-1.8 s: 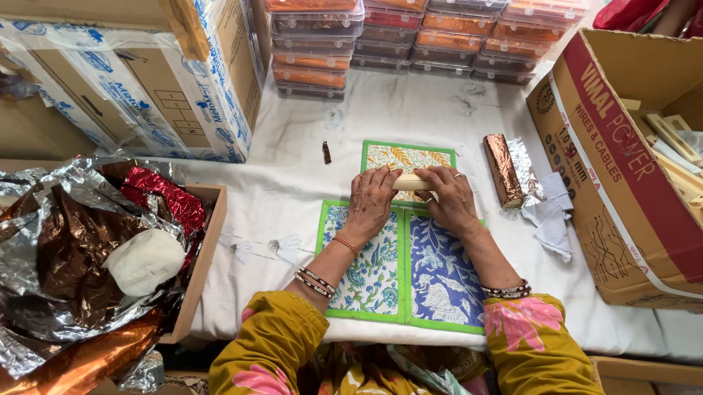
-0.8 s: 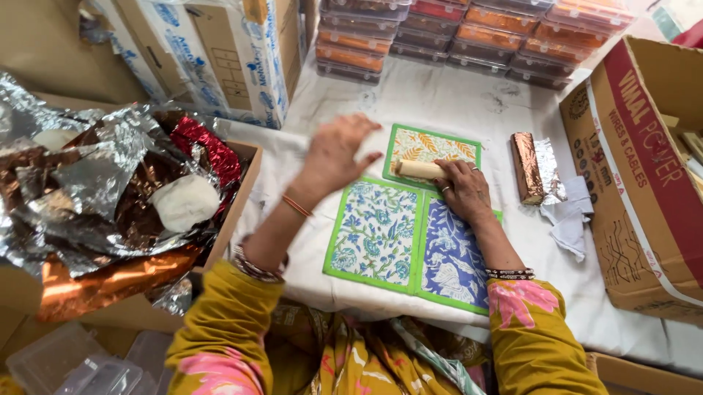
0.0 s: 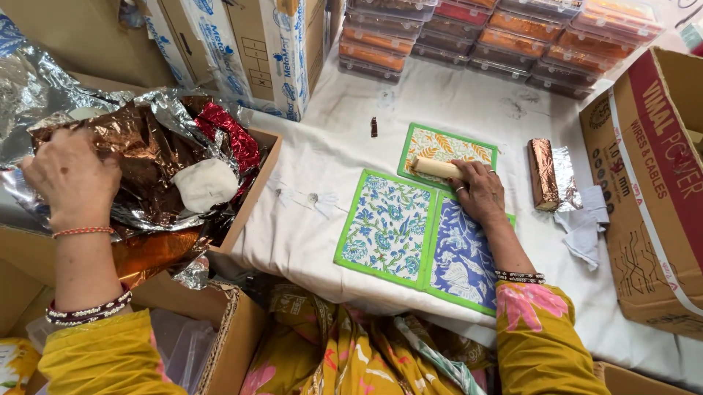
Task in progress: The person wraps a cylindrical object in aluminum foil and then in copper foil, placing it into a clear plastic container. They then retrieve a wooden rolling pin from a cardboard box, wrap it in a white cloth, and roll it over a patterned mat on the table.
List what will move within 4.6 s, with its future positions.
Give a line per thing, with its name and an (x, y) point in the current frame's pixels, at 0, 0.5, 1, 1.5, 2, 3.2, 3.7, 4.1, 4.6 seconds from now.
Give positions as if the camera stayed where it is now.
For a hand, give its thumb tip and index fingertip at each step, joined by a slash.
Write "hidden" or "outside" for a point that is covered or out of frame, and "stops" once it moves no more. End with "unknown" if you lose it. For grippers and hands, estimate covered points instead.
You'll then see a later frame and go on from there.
cream cylindrical stick: (439, 169) (439, 169) (440, 169) hidden hidden (459, 161) (461, 162) (462, 161) (482, 141)
copper and silver foil sheet: (104, 137) (138, 109) (301, 85) (436, 139) (432, 149) (429, 152) (422, 136) (415, 149) (419, 133)
left hand: (105, 164)/(93, 172) (86, 143)/(87, 129) (334, 134)/(347, 107) (443, 189)/(465, 180) (441, 180)/(439, 148) (411, 140)/(417, 137) (378, 116)/(353, 93) (400, 169)/(400, 147) (411, 153)/(404, 151)
right hand: (451, 180)/(454, 161) (452, 180)/(454, 161) (452, 180)/(454, 161) (459, 187)/(465, 172) (463, 189)/(463, 163) (459, 179)/(476, 171) (461, 179)/(479, 170) (463, 178)/(479, 169) (476, 159)/(495, 152)

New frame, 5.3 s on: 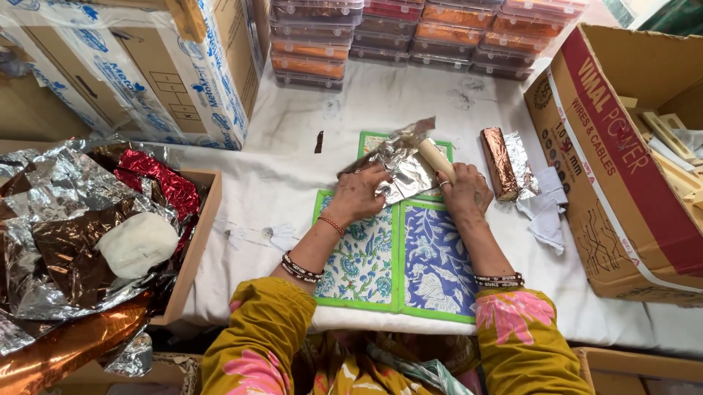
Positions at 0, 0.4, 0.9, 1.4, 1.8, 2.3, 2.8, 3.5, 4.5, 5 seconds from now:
cream cylindrical stick: (437, 160) (437, 161) (426, 146) (437, 160) (440, 150) (407, 171) (419, 156) (408, 169) (404, 181) (407, 178)
copper and silver foil sheet: (395, 162) (390, 163) (396, 153) (410, 165) (407, 166) (414, 163) (410, 164) (411, 160) (400, 143) (401, 146)
left hand: (381, 194)/(389, 182) (374, 192)/(374, 182) (388, 181)/(387, 185) (377, 177)/(391, 177) (385, 187)/(376, 186) (397, 199)/(399, 187) (400, 197)/(393, 182) (403, 202)/(405, 185) (395, 199)/(393, 191) (391, 177)/(387, 175)
right hand: (439, 176)/(454, 167) (440, 177)/(454, 168) (429, 166)/(445, 152) (438, 177)/(453, 168) (440, 169)/(458, 157) (415, 186)/(422, 170) (424, 177)/(437, 160) (418, 182)/(424, 166) (410, 188)/(408, 170) (416, 193)/(417, 172)

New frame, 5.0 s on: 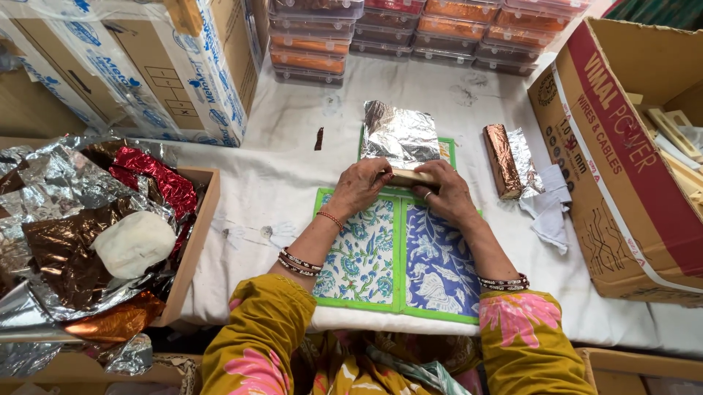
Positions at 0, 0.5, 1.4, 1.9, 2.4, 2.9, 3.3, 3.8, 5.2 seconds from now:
copper and silver foil sheet: (401, 143) (403, 140) (401, 140) (414, 136) (414, 136) (413, 144) (408, 150) (408, 157) (407, 167)
left hand: (391, 175)/(387, 173) (388, 172)/(387, 171) (379, 163)/(390, 154) (385, 175)/(395, 162) (379, 175)/(395, 156) (392, 181)/(391, 164) (391, 180)/(389, 163) (383, 173)/(387, 163) (386, 180)/(388, 162)
right hand: (416, 191)/(418, 170) (421, 182)/(420, 165) (426, 182)/(414, 168) (437, 166)/(441, 169) (426, 182)/(425, 163) (431, 179)/(427, 171) (433, 172)/(429, 160) (428, 180)/(426, 169) (429, 175)/(428, 160)

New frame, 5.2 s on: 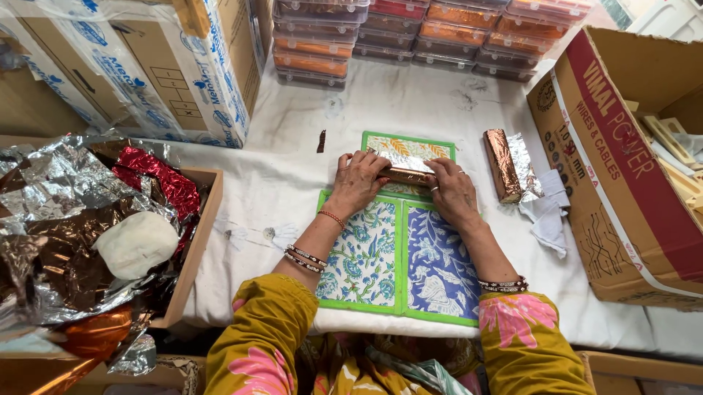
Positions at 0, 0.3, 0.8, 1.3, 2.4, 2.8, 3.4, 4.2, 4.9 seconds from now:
right hand: (429, 178)/(427, 163) (425, 185)/(428, 170) (430, 178)/(428, 171) (427, 187)/(431, 170) (438, 179)/(436, 172) (431, 191)/(432, 167) (431, 184)/(429, 167) (498, 183)/(513, 171) (513, 173)/(524, 171)

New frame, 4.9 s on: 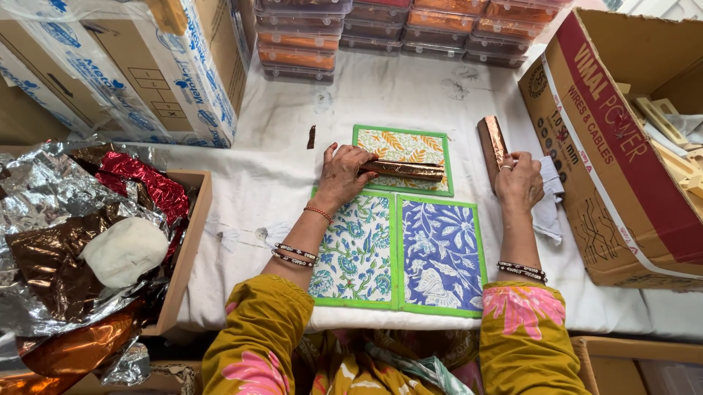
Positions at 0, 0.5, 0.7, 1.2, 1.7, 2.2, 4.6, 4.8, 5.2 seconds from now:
cream cylindrical stick: (402, 170) (402, 169) (402, 169) (400, 168) (444, 130) (525, 147) (534, 155) stops
copper and silver foil sheet: (402, 170) (402, 169) (402, 169) (400, 168) (444, 130) (525, 147) (534, 155) stops
copper foil-wrapped roll: (494, 151) (501, 152) (502, 154) (508, 154) stops
left hand: (376, 178)/(376, 158) (376, 178)/(376, 158) (376, 178)/(376, 158) (376, 176)/(376, 158) (376, 173)/(373, 138) (374, 175)/(374, 155) (381, 176)/(378, 166) stops
right hand: (504, 159)/(515, 157) (505, 163)/(511, 165) (510, 164)/(515, 163) (422, 180)/(426, 149) (468, 154)/(474, 141) (523, 170)/(534, 172) unknown

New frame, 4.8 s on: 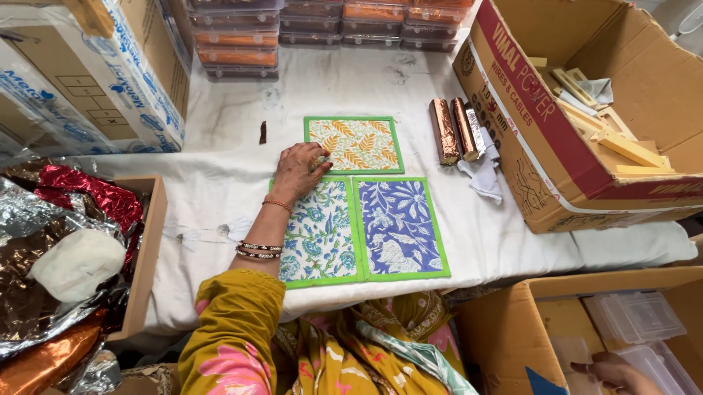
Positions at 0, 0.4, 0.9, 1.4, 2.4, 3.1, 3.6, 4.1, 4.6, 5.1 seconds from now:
clear plastic container: (573, 364) (630, 336) (454, 202) (375, 121) (372, 142) (344, 131) (337, 118) (351, 126) (351, 122) (350, 119)
left hand: (330, 165)/(327, 156) (332, 167)/(329, 157) (331, 167)/(329, 156) (331, 165)/(330, 153) (347, 152)/(327, 123) (311, 140)/(295, 133) (318, 134)/(313, 137) (337, 143)/(324, 134) (336, 142)/(324, 134) (339, 143)/(322, 129)
right hand: (656, 318)/(679, 311) (631, 313)/(655, 301) (474, 205)/(483, 177) (394, 130)/(393, 131) (401, 131)/(386, 129) (389, 135)/(386, 127) (395, 133)/(386, 138) (389, 135)/(380, 150) (392, 132)/(383, 147) (358, 153)/(353, 167)

